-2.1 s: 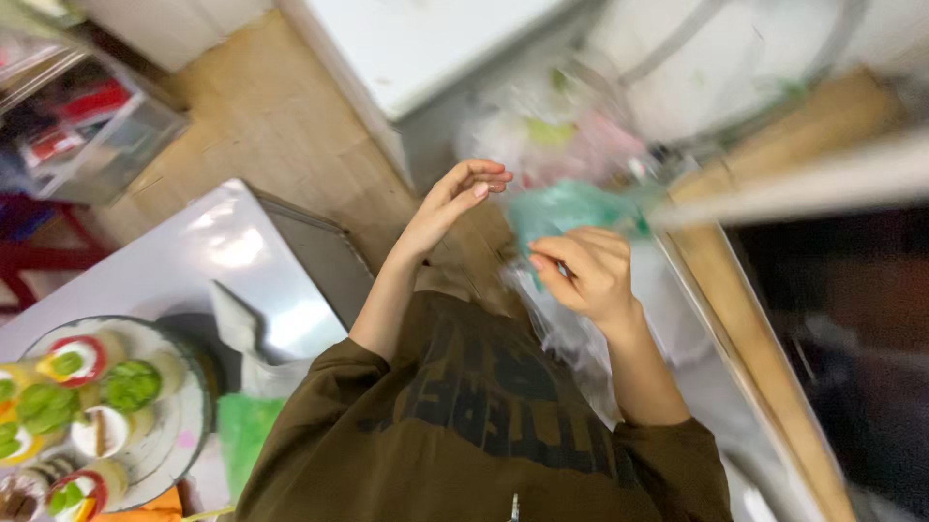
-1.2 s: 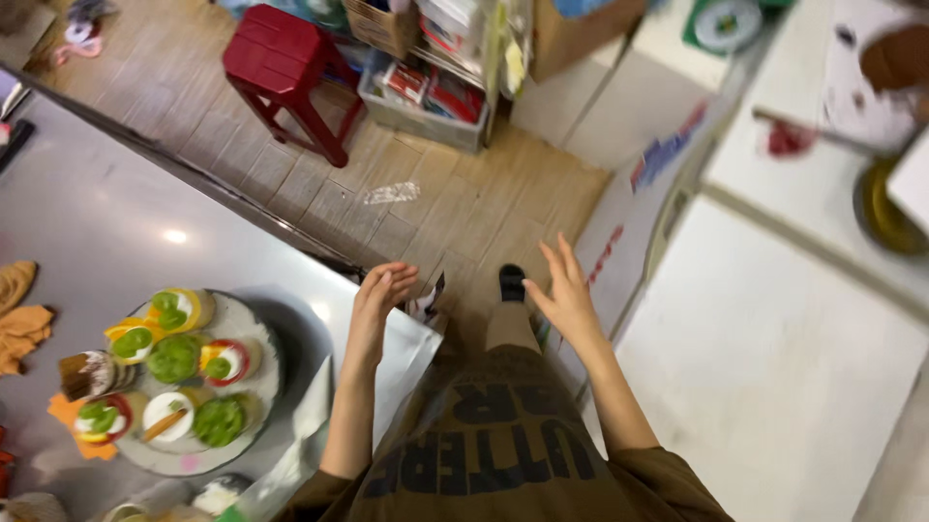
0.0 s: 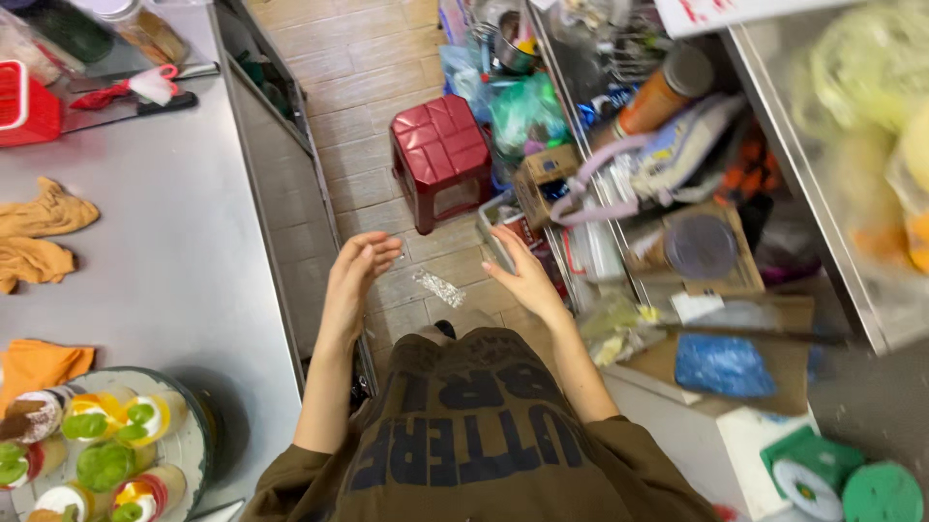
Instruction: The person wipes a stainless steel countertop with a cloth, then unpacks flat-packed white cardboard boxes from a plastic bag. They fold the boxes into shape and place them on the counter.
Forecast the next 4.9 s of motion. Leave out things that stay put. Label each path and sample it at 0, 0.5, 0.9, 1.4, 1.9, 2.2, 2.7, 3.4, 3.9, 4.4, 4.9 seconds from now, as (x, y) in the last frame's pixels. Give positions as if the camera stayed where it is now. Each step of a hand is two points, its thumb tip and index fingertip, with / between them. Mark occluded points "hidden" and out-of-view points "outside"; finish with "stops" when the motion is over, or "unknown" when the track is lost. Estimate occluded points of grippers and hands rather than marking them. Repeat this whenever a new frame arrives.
tan cloth: (48, 212) (48, 212) (48, 212) (48, 212) (4, 214) (68, 184) (209, 128) (165, 213) (33, 229) (165, 175) (284, 472)
tan cloth: (32, 262) (32, 262) (32, 262) (32, 262) (32, 262) (32, 262) outside (194, 262) (12, 278) (191, 193) (300, 518)
left hand: (369, 247)/(385, 236) (296, 153)/(312, 151) (259, 154)/(272, 150) (140, 231)/(135, 237) (160, 306)/(169, 303) (152, 291)/(167, 290) (42, 227)/outside (183, 305)/(160, 325) (207, 310)/(189, 324) (266, 387)/(249, 395) (360, 473)/(349, 486)
right hand: (485, 267)/(491, 227) (431, 111)/(424, 90) (356, 79)/(342, 67) (279, 120)/(267, 88) (60, 229)/(15, 214) (101, 188)/(77, 189) (230, 121)/(204, 122) (218, 237)/(185, 258) (67, 279)/(7, 274) (217, 237)/(182, 241) (329, 480)/outside

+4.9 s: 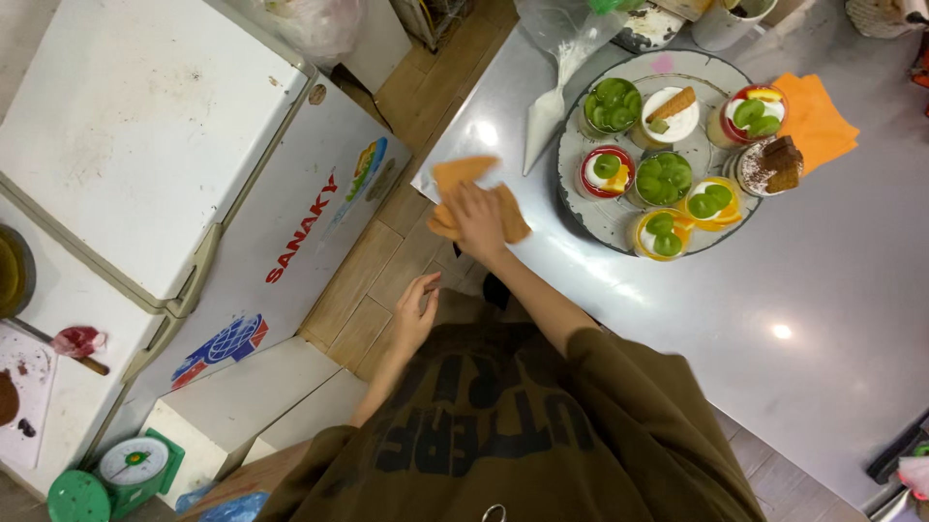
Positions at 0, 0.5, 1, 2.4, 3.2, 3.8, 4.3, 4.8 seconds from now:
tan cloth: (502, 218) (631, 316) (844, 412) (809, 225) (919, 120) (895, 123) stops
tan cloth: (462, 188) (568, 293) (826, 396) (744, 222) (846, 131) (851, 161) stops
left hand: (436, 291)/(437, 273) (491, 208)/(496, 196) (630, 303)/(640, 289) (835, 316)/(842, 294) (653, 225)/(666, 191) outside (867, 70)/outside outside
right hand: (463, 232)/(449, 194) (590, 324)/(578, 302) (854, 419)/(879, 393) (763, 260)/(762, 234) (838, 152)/(858, 109) (781, 341)/(794, 331) (832, 323)/(843, 307) outside

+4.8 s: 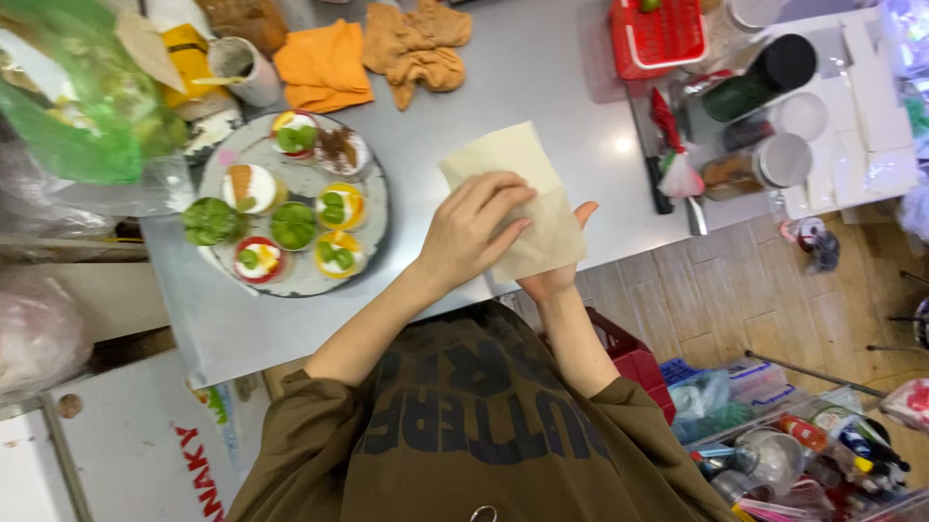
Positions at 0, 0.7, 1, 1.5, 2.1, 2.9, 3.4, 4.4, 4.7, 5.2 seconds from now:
beige paper napkin: (515, 196) (522, 211) (566, 247) (608, 245) (461, 252) (420, 262) (569, 106) (479, 100) (548, 111) (438, 170)
left hand: (527, 228)/(523, 198) (531, 235)/(522, 233) (580, 297)/(575, 273) (519, 299)/(508, 276) (521, 287)/(515, 261) (520, 274)/(515, 250) (514, 263)/(511, 239) (511, 222)/(508, 203) (501, 262)/(498, 241) (474, 307)/(466, 288)
right hand: (599, 203)/(527, 173) (582, 256)/(541, 251) (594, 239)/(565, 229) (597, 251)/(629, 222) (454, 293)/(442, 259) (431, 291)/(410, 258) (525, 128)/(561, 96) (485, 140)/(474, 104) (506, 135)/(536, 99) (450, 208)/(429, 171)

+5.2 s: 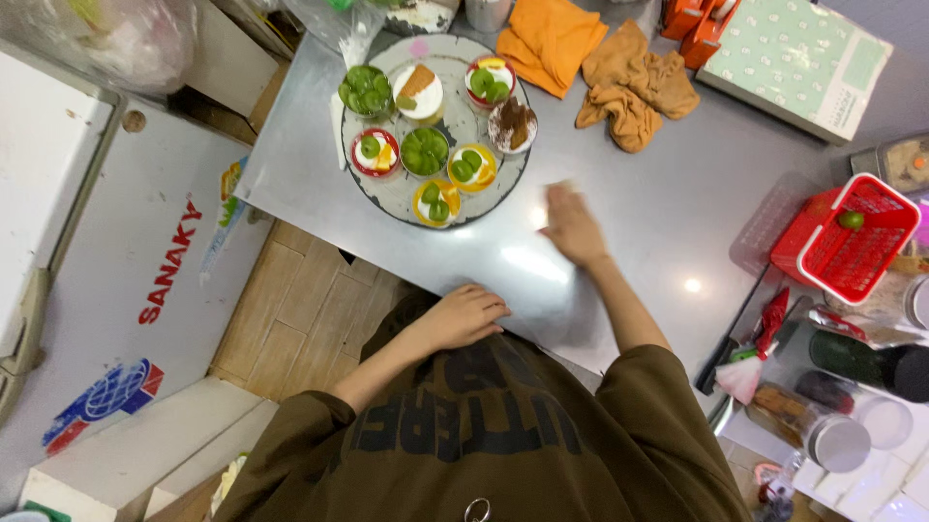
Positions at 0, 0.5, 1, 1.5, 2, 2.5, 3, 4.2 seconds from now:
beige paper napkin: (560, 196) (605, 256) (571, 336) (281, 189) (441, 262) (353, 136) hidden (681, 400)
piping bag of white cream: (340, 113) (340, 113) (340, 113) (340, 113) (347, 103) (223, 149) (249, 132) (338, 158)
left hand: (499, 332)/(506, 312) (467, 354)/(477, 335) (342, 339)/(355, 324) (291, 325)/(298, 308) (353, 142)/(333, 90) (241, 173)/(207, 135) (267, 155)/(235, 111) (463, 305)/(471, 299)
right hand: (542, 232)/(553, 191) (557, 248)/(603, 241) (529, 310)/(580, 315) (246, 240)/(269, 189) (401, 281)/(435, 254) (300, 165)/(344, 126) (267, 239)/(274, 195) (628, 363)/(674, 385)

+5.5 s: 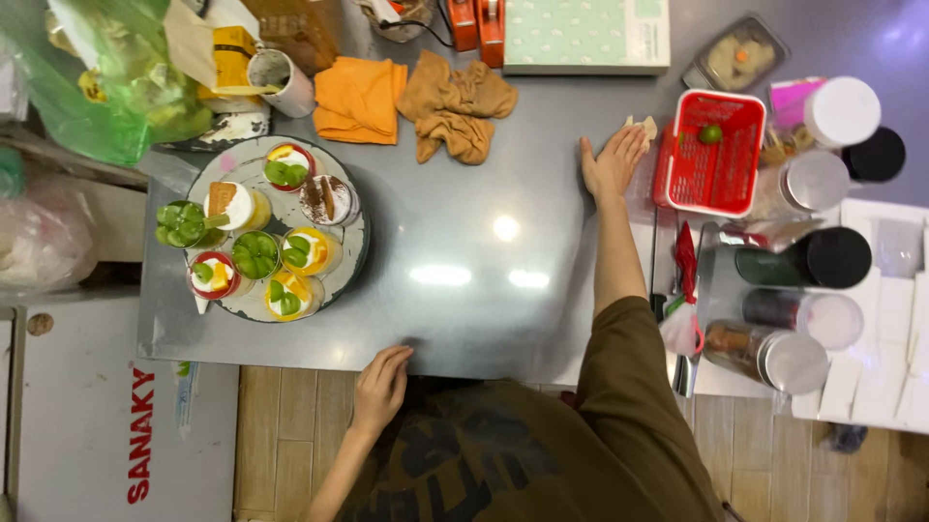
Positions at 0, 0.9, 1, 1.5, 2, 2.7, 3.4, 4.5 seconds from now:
beige paper napkin: (639, 132) (512, 207) (614, 231) (481, 252) (425, 284) (341, 332) (642, 383) (605, 279)
left hand: (401, 364)/(406, 352) (397, 365)/(407, 356) (379, 366)/(388, 358) (335, 387)/(346, 380) (341, 419)/(352, 415) (354, 438)/(364, 434) (447, 402)/(457, 400) (436, 293)/(407, 273)
right hand: (579, 137)/(627, 121) (488, 247)/(511, 205) (563, 244)/(608, 223) (451, 281)/(479, 244) (324, 334)/(327, 301) (332, 368)/(338, 329) (631, 414)/(633, 380) (613, 283)/(615, 272)

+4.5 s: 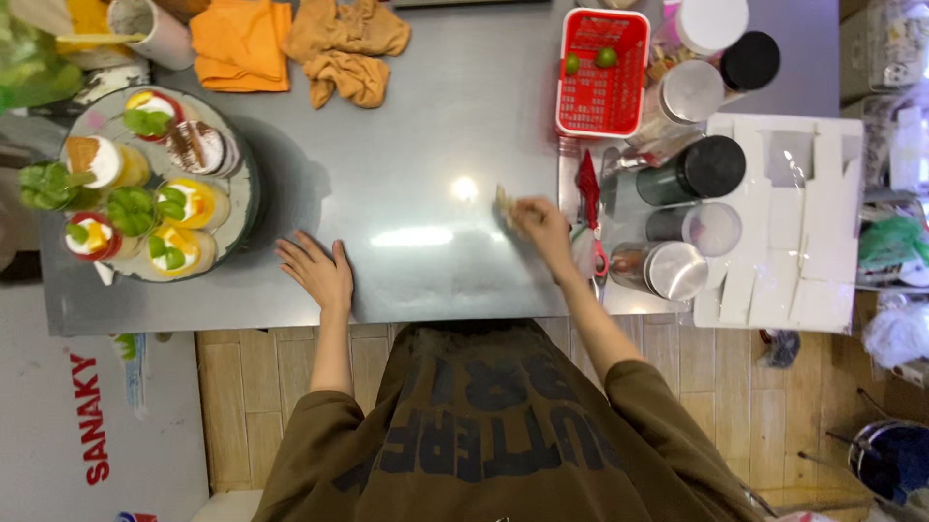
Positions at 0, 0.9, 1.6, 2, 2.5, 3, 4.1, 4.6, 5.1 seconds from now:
beige paper napkin: (507, 209) (321, 258) (413, 210) (505, 247) (510, 216) (392, 144) hidden hidden (125, 324)
left hand: (343, 239)/(310, 220) (358, 261)/(316, 248) (453, 225)/(415, 199) (500, 287)/(511, 254) (528, 257)/(520, 208) (442, 149)/(390, 129) (523, 340)/(548, 322) (329, 337)/(353, 327) (116, 344)/(116, 317)
right hand: (514, 212)/(516, 202) (482, 260)/(478, 253) (479, 283)/(475, 275) (526, 277)/(521, 271) (514, 294)/(509, 287) (519, 272)/(515, 266) (515, 332)/(516, 322) (400, 368)/(404, 354) (345, 378)/(349, 362)

